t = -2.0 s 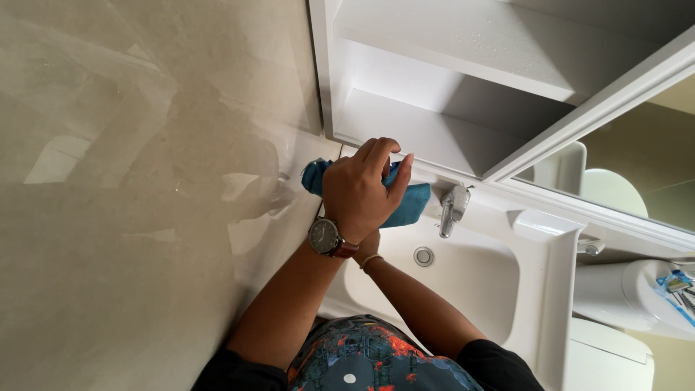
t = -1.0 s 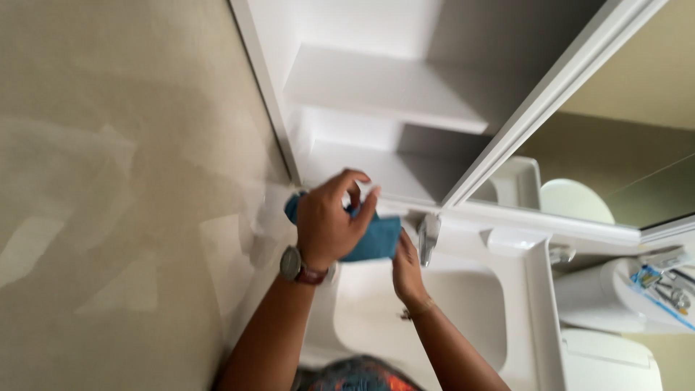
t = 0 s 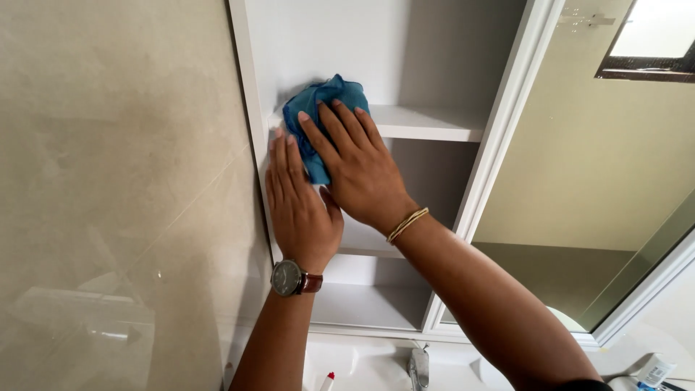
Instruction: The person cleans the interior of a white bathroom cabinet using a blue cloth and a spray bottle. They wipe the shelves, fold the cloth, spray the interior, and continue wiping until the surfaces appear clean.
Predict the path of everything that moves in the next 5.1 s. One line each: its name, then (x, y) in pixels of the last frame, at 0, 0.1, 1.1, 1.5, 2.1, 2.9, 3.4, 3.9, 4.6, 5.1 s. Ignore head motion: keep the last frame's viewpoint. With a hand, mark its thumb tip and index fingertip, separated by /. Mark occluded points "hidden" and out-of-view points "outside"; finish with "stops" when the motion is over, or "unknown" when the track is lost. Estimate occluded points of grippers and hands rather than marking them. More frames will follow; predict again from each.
blue cloth: (324, 117) (352, 106) outside (489, 27) outside (451, 6) (321, 18) outside (475, 55) (287, 66)
left hand: (319, 184)/(295, 138) (323, 188)/(291, 137) (338, 191)/(310, 133) (340, 193)/(311, 134) (336, 194)/(311, 134) (334, 196)/(308, 134) (336, 196)/(310, 134) (337, 195)/(311, 135) (342, 199)/(314, 139) (344, 203)/(316, 144)
right hand: (323, 168)/(311, 116) (363, 147)/(332, 115) (443, 35)/outside (446, 59)/(450, 23) (445, 19)/outside (418, 22)/outside (348, 14)/(331, 8) outside (450, 77)/(436, 67) (303, 74)/(294, 78)

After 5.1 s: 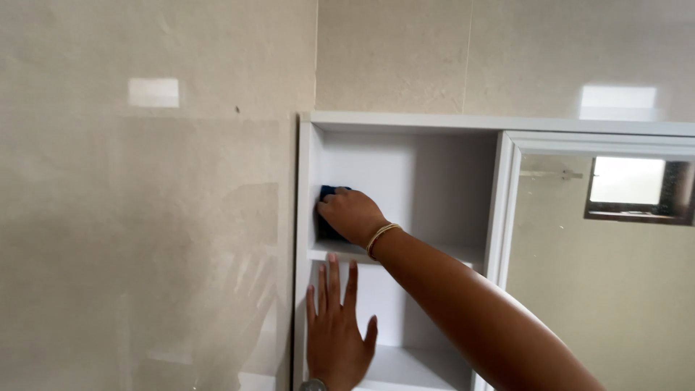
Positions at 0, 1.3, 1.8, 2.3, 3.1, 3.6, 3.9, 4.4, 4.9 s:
blue cloth: (331, 206) (449, 241) (330, 229) (401, 237) (451, 245) (346, 233) (369, 242) (403, 243) (313, 233)
right hand: (342, 213)/(335, 215) (454, 222)/(451, 228) (332, 230)/(332, 226) (358, 251)/(364, 245) (407, 256)/(403, 246) (325, 248)/(319, 229) (355, 239)/(360, 247) (379, 244)/(383, 245) (294, 257)/(297, 225)

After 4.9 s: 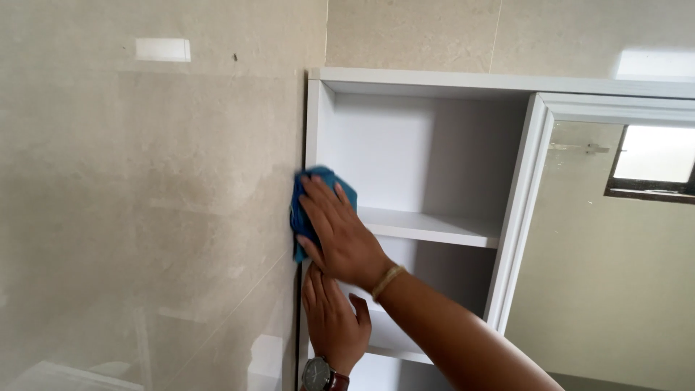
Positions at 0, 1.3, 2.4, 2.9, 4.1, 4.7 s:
blue cloth: (319, 206) (450, 91) (364, 167) (438, 185) (474, 126) (454, 219)
left hand: (348, 297)/(331, 259) (357, 293)/(346, 257) (366, 293)/(356, 259) (359, 291)/(351, 258) (356, 295)/(350, 263) (357, 295)/(349, 264)
right hand: (299, 230)/(302, 197) (436, 106)/(436, 65) (369, 178)/(356, 174) (435, 172)/(442, 154) (463, 134)/(464, 112) (476, 218)/(481, 228)

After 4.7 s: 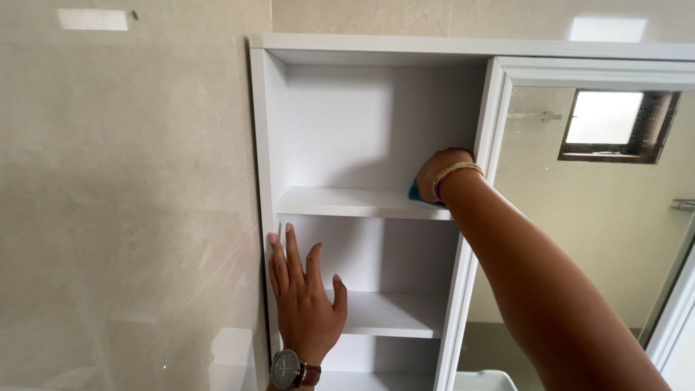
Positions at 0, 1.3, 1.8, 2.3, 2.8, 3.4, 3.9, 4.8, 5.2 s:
blue cloth: (424, 190) (380, 201) (276, 190) (270, 187) (315, 50) (344, 128) (293, 82) (333, 184) (417, 187)
left hand: (331, 276)/(321, 245) (331, 277)/(317, 253) (320, 279)/(307, 267) (319, 280)/(297, 259) (316, 277)/(298, 255) (325, 277)/(307, 252) (331, 277)/(315, 253) stops
right hand: (445, 188)/(449, 198) (394, 216)/(378, 199) (285, 201)/(281, 205) (283, 198)/(275, 199) (329, 78)/(306, 59) (361, 142)/(348, 110) (306, 101)/(290, 101) (357, 188)/(343, 192) (445, 202)/(440, 203)

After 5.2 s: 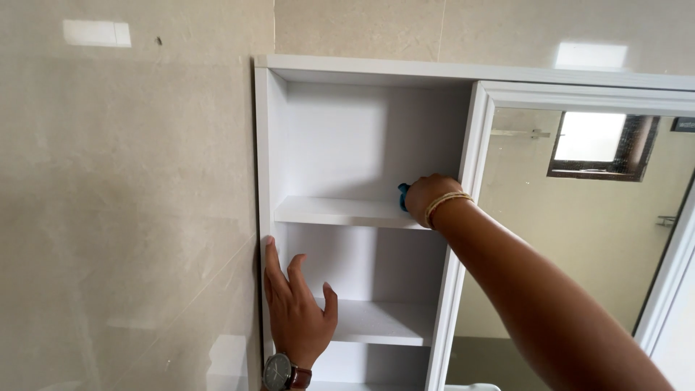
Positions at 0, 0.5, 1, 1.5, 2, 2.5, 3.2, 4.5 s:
blue cloth: (406, 197) (322, 209) (413, 216) (407, 160) (312, 124) (433, 104) (448, 101) (313, 115)
right hand: (433, 211)/(428, 212) (325, 229)/(311, 210) (428, 224)/(406, 203) (425, 173)/(423, 163) (320, 138)/(306, 124) (429, 114)/(445, 102) (448, 100)/(443, 101) (324, 130)/(306, 106)

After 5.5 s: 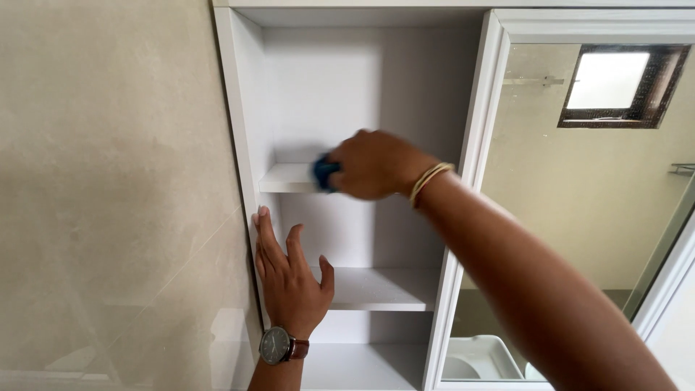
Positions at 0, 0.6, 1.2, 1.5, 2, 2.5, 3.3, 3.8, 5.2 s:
blue cloth: (328, 172) (424, 170) (286, 168) (313, 165) (273, 167) (411, 170) (339, 169) (414, 178) (419, 256)
left hand: (318, 256)/(301, 226) (316, 257)/(300, 227) (316, 256)/(297, 227) (314, 255)/(298, 226) (316, 257)/(302, 227) (316, 259)/(298, 226) (316, 257)/(295, 229) (319, 262)/(300, 232) (360, 358)/(336, 313)
right hand: (348, 180)/(361, 189) (406, 189)/(401, 179) (284, 176)/(278, 165) (327, 163)/(307, 156) (284, 167)/(289, 178) (376, 190)/(394, 164) (340, 194)/(317, 167) (417, 203)/(398, 179) (422, 272)/(439, 260)

